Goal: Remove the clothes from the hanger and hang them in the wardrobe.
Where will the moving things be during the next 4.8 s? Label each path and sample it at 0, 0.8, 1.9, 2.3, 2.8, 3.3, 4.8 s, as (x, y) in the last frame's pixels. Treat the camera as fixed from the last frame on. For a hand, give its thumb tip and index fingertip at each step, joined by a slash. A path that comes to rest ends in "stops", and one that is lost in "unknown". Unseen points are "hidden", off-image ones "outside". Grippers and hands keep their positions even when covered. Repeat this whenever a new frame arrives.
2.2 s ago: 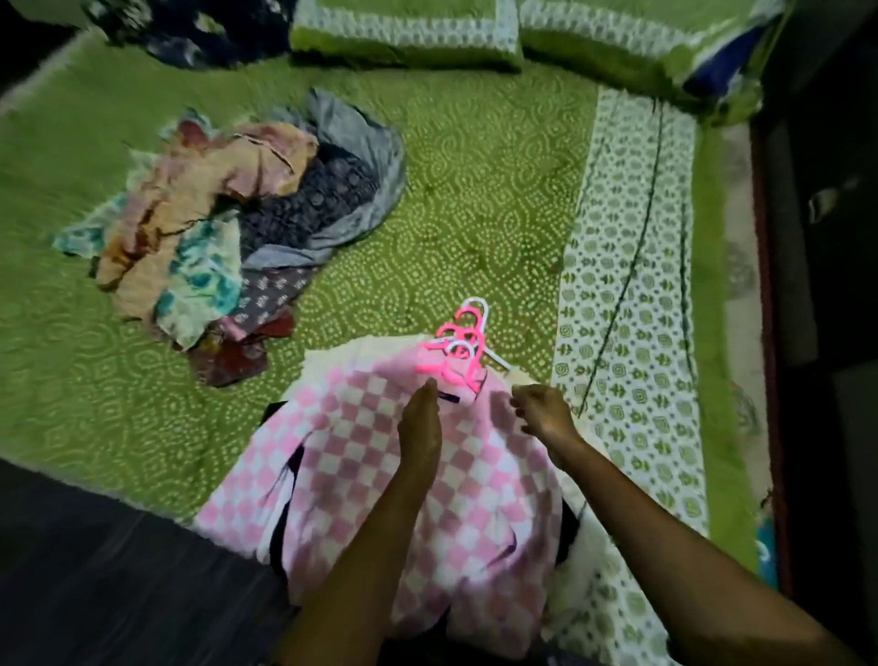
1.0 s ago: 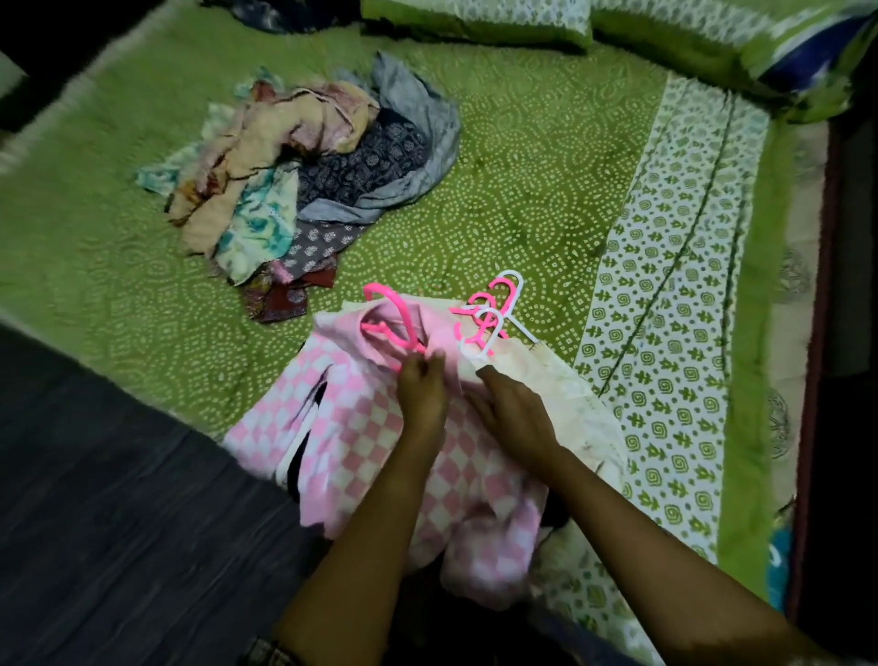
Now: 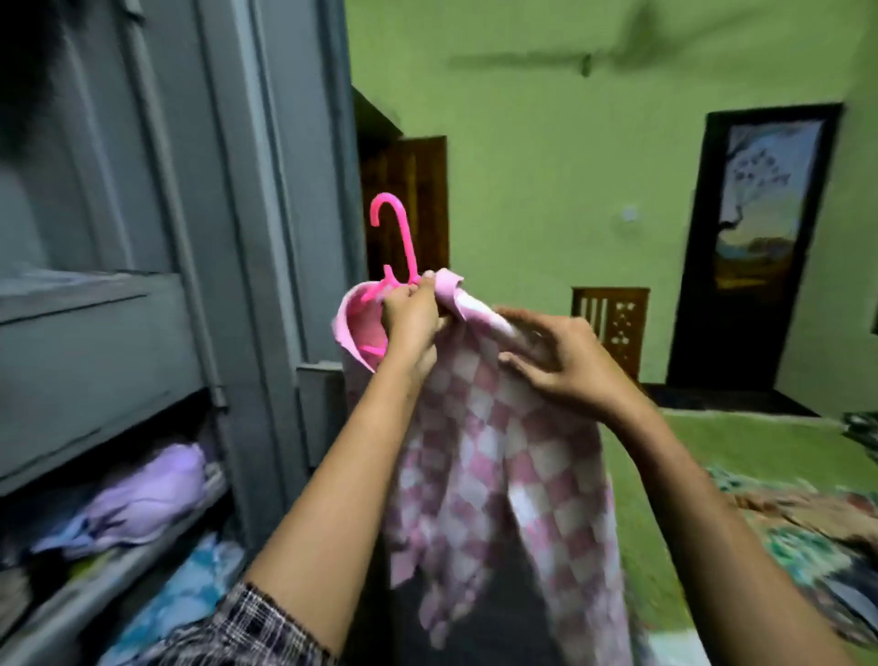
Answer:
pink checkered sweater on pink hanger: (480, 439) (192, 263) outside outside outside outside outside
left hand: (429, 278)/(438, 289) (32, 34)/(49, 50) outside outside outside outside (532, 264)/(541, 261)
right hand: (501, 349)/(492, 306) (159, 105)/(135, 75) outside outside outside outside (606, 258)/(592, 268)

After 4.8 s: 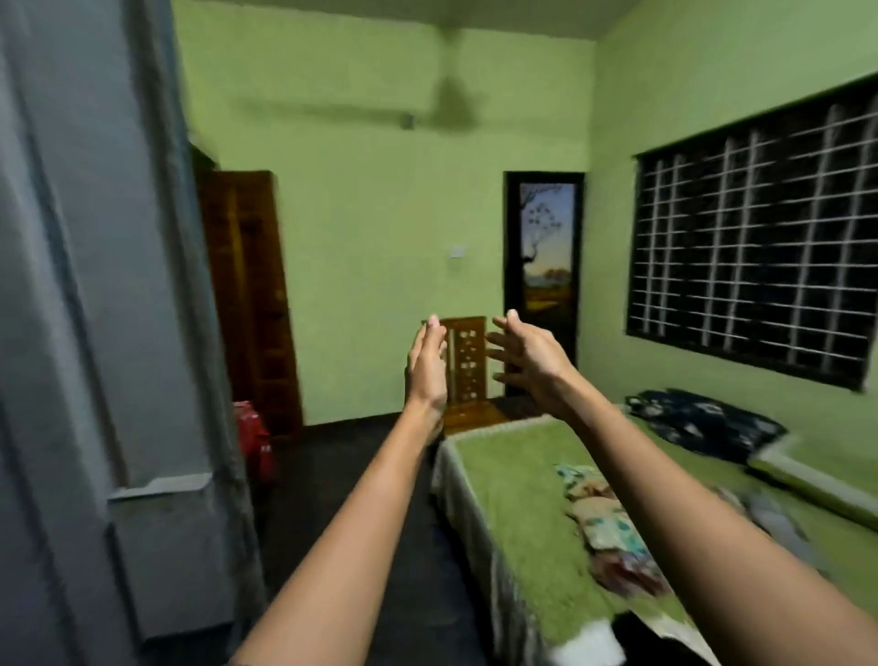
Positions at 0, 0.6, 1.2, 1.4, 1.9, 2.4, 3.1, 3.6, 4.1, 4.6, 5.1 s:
black San Francisco T-shirt on white hanger: (652, 643) (652, 643) (652, 643) (652, 643) outside outside outside outside outside outside outside
left hand: (434, 323)/(436, 316) (697, 503)/(693, 501) (774, 655)/outside outside outside outside (481, 572)/(480, 574) (151, 383)/(149, 403) outside outside unknown
right hand: (506, 312)/(487, 320) (803, 516)/(776, 519) outside outside outside outside (552, 652)/(540, 624) (275, 448)/(264, 412) outside outside outside

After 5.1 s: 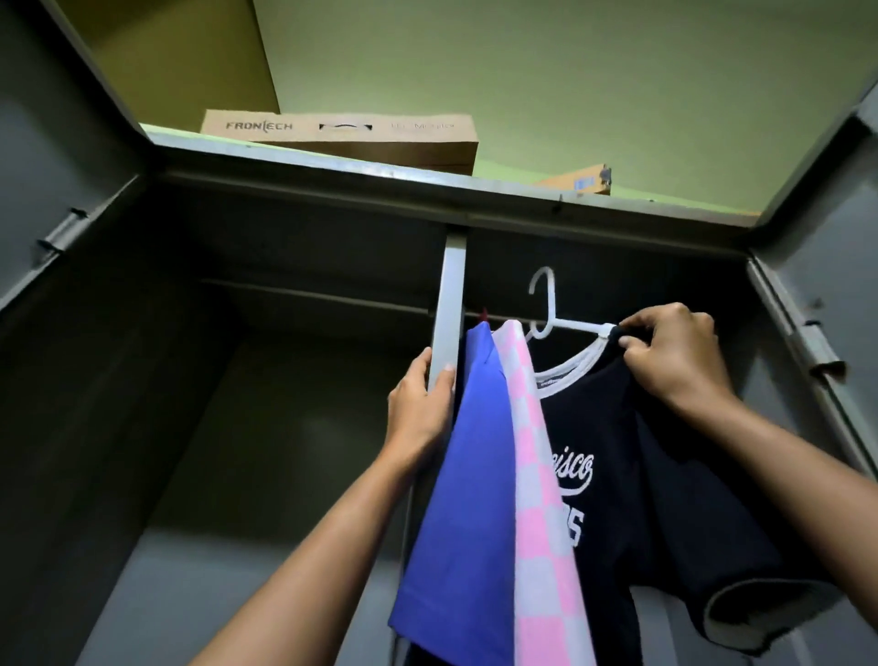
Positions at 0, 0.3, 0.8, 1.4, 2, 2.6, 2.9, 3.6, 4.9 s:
black San Francisco T-shirt on white hanger: (610, 481) (598, 458) (596, 464) (525, 381) stops
left hand: (449, 362)/(439, 342) (445, 363)/(439, 346) (447, 363)/(441, 348) (444, 403)/(459, 414) (685, 655)/(671, 630) unknown
right hand: (624, 336)/(618, 322) (572, 337)/(565, 328) (562, 321)/(557, 343) (554, 384)/(541, 427) outside unknown

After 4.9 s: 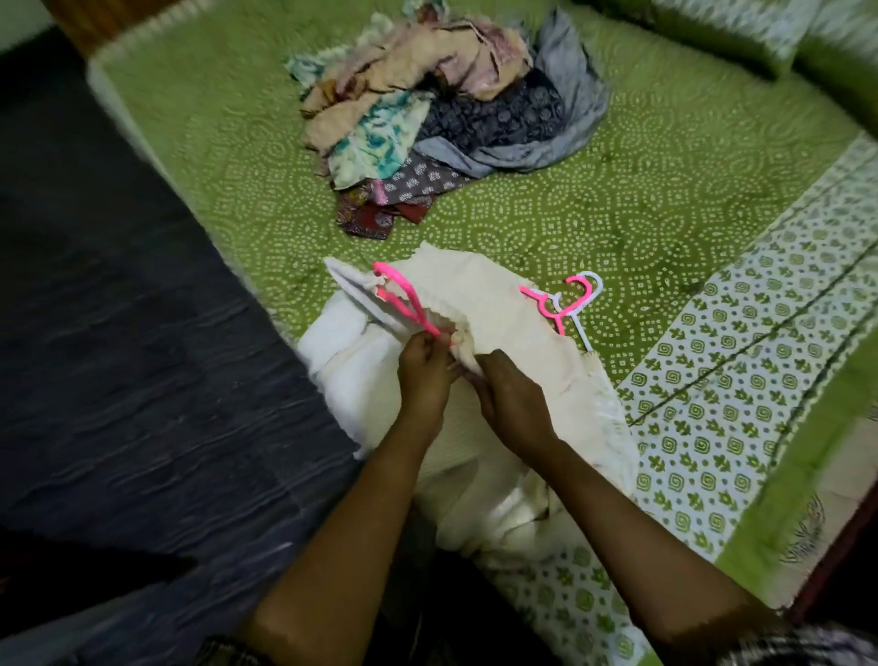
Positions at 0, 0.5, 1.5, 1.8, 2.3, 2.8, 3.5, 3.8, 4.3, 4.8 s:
white ribbed sweater on pink hanger: (425, 426) (149, 634) hidden hidden hidden hidden hidden hidden hidden hidden
left hand: (443, 338)/(457, 333) outside unknown
right hand: (470, 374)/(471, 364) outside unknown

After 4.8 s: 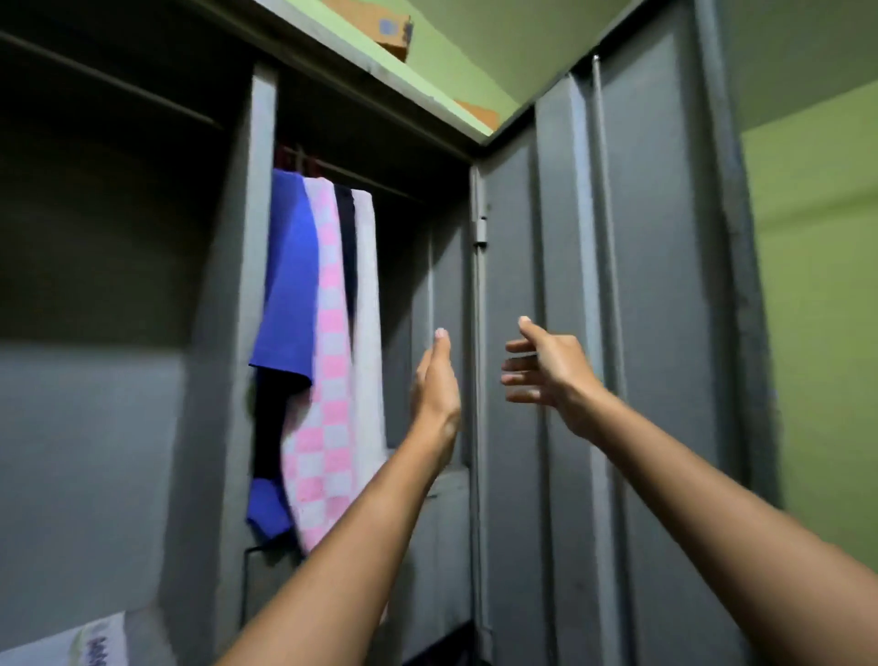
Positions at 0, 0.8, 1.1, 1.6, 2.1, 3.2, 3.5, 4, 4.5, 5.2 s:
cream short-sleeved top on pink hanger: hidden hidden hidden hidden hidden hidden hidden hidden outside (477, 334)

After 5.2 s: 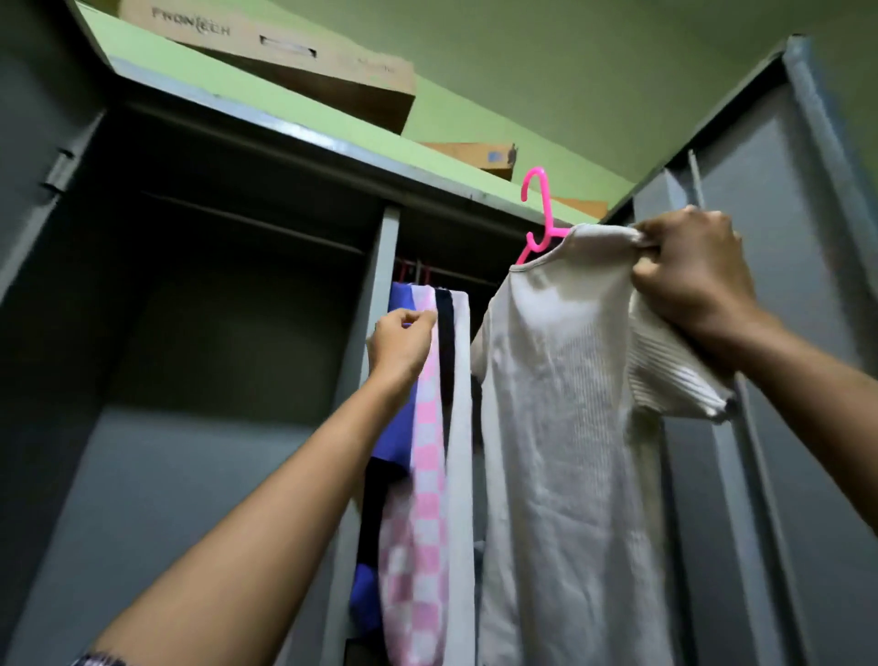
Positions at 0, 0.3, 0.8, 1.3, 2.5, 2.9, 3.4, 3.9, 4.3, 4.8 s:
cream short-sleeved top on pink hanger: (576, 439) (532, 416) (486, 377) (482, 358) (475, 352) (475, 352) hidden hidden hidden hidden
left hand: (433, 308)/(439, 325) (406, 322)/(406, 329) (386, 323)/(372, 305) (373, 320)/(369, 306) (424, 415)/(418, 414) (501, 478)/(510, 481) unknown
right hand: (657, 252)/(638, 242) (596, 304)/(581, 294) (512, 318)/(504, 310) (475, 302)/(473, 312) (460, 419)/(454, 443) (566, 481)/(546, 495) unknown

